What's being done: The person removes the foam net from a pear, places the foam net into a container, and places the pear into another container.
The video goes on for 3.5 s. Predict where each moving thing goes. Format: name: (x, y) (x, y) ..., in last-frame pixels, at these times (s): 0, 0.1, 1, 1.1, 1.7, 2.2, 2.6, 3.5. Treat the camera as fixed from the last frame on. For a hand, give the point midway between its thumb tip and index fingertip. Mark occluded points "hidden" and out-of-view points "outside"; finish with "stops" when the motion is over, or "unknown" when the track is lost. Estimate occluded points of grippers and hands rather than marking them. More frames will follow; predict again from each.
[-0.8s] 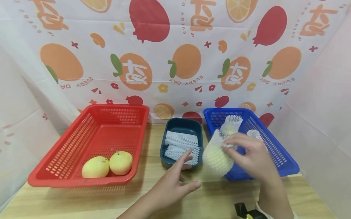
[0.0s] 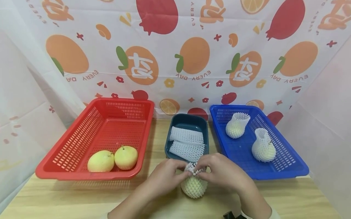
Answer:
left hand: (183, 175) (183, 174) (184, 173) (185, 173) (186, 169) stops
right hand: (186, 176) (186, 176) (190, 172) (191, 172) (186, 167) (187, 167) (187, 167) (183, 170)

